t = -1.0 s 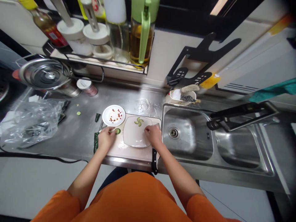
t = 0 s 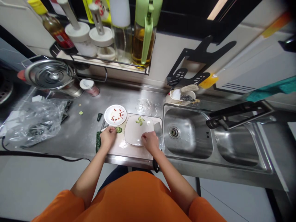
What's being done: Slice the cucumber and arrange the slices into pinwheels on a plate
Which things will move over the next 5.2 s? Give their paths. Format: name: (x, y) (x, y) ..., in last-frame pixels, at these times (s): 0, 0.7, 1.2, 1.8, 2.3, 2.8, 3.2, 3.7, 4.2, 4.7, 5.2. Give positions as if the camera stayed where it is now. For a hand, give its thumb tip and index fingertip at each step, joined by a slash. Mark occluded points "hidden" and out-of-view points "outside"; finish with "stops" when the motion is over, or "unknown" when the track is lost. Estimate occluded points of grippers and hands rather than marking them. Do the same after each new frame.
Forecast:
thin cucumber slice: (118, 129) (133, 133) (138, 136) (148, 132) stops
left hand: (115, 129)/(115, 129) (133, 133)/(132, 132) (138, 133)/(139, 136) (146, 132)/(145, 132) (146, 131)/(146, 133) (146, 131)/(146, 131) (146, 136)/(148, 134) (146, 136)/(148, 134) (139, 132)/(141, 129) (118, 131)/(115, 129) (119, 130)/(117, 131)
right hand: (143, 137)/(142, 138) (135, 132)/(135, 133) (140, 135)/(140, 136) (153, 130)/(152, 130) (153, 130)/(152, 130) (154, 130)/(153, 130) (153, 139)/(151, 133) (154, 139)/(152, 132) (153, 137)/(152, 131) (148, 139)/(146, 135) (146, 140)/(144, 138)

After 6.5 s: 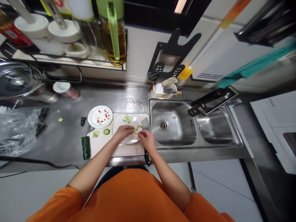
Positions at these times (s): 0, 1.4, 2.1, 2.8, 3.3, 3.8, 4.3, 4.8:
thin cucumber slice: hidden hidden hidden hidden (106, 131) (108, 131) (124, 135) (128, 133)
left hand: (135, 130)/(134, 128) (135, 125)/(137, 125) (135, 125)/(137, 125) (103, 132)/(102, 131) (106, 131)/(104, 131) (109, 131)/(107, 131) (123, 134)/(122, 133) (127, 132)/(126, 131)
right hand: (140, 134)/(139, 134) (142, 130)/(141, 128) (141, 130)/(140, 129) (138, 138)/(137, 136) (134, 141)/(133, 139) (127, 138)/(126, 137) (127, 133)/(126, 135) (131, 135)/(129, 137)

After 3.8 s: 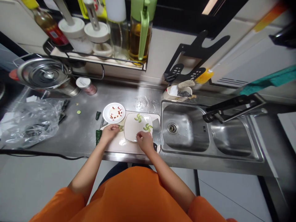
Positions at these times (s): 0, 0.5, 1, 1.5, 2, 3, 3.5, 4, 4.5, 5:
thin cucumber slice: (121, 128) (136, 133) (140, 132) (139, 134) (138, 134) (139, 136) stops
thin cucumber slice: hidden hidden hidden hidden hidden hidden hidden hidden (119, 128) (136, 132)
left hand: (122, 128)/(119, 127) (136, 132)/(134, 131) (139, 130)/(137, 130) (136, 133)/(137, 133) (135, 133)/(135, 134) (134, 133)/(136, 133) (124, 127)/(125, 126) (119, 128)/(117, 128) (120, 128)/(118, 128) (136, 132)/(134, 131)
right hand: (138, 136)/(137, 135) (138, 132)/(137, 133) (142, 135)/(140, 136) (142, 138)/(140, 138) (141, 137)/(140, 138) (139, 145)/(136, 141) (140, 144)/(138, 140) (141, 143)/(139, 141) (141, 141)/(138, 139) (138, 130)/(137, 131)

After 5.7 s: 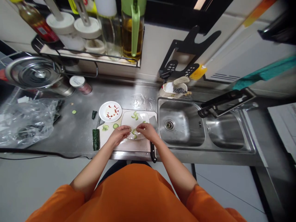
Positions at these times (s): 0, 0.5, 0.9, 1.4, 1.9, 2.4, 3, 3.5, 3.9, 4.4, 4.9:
thin cucumber slice: hidden hidden hidden hidden hidden hidden (115, 126) (121, 128) (127, 130) (127, 127) (126, 124)
left hand: (131, 130)/(130, 128) (131, 135)/(131, 134) (131, 136)/(132, 135) (131, 135)/(132, 136) (130, 135)/(131, 137) (126, 132)/(127, 132) (116, 126)/(113, 125) (121, 128)/(117, 128) (126, 127)/(126, 130) (125, 127)/(125, 126) (122, 124)/(123, 123)
right hand: (137, 129)/(137, 130) (137, 131)/(136, 131) (137, 131)/(136, 132) (137, 131)/(136, 132) (136, 130)/(137, 132) (138, 131)/(138, 132) (140, 136)/(139, 137) (131, 131)/(130, 130) (130, 128)/(129, 130) (132, 127)/(131, 128) (130, 122)/(130, 123)

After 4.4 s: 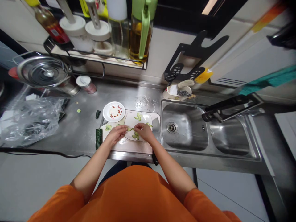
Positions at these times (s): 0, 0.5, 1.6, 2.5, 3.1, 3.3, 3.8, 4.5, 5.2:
thin cucumber slice: (119, 127) (119, 127) (119, 127) (119, 127) (119, 127) (119, 127) (119, 126) (119, 127) (127, 128)
left hand: (129, 128)/(128, 126) (125, 124)/(126, 124) (125, 124)/(125, 123) (125, 125)/(125, 125) (114, 126)/(114, 124) (118, 128)/(116, 125) (119, 127)/(117, 127) (118, 126)/(117, 126) (127, 129)/(126, 129)
right hand: (135, 128)/(134, 129) (133, 123)/(133, 124) (133, 122)/(133, 123) (135, 127)/(133, 127) (138, 127)/(136, 127) (138, 129)/(135, 129) (137, 129)/(135, 127) (132, 128)/(129, 126) (131, 128)/(129, 127)

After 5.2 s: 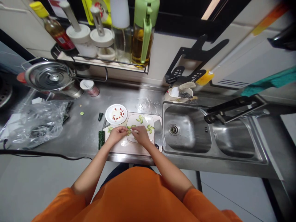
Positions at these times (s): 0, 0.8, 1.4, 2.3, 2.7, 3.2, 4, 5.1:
left hand: (130, 131)/(128, 131) (132, 128)/(130, 127) (129, 124)/(131, 123) (129, 124)/(131, 124) (128, 124)/(130, 126) (129, 124)/(130, 125) (116, 120)/(115, 120) (116, 120)/(116, 121)
right hand: (133, 131)/(131, 129) (134, 131)/(133, 132) (135, 129)/(136, 126) (135, 128)/(134, 127) (134, 128)/(133, 130) (135, 129)/(133, 131) (140, 135)/(137, 136) (141, 135)/(139, 137)

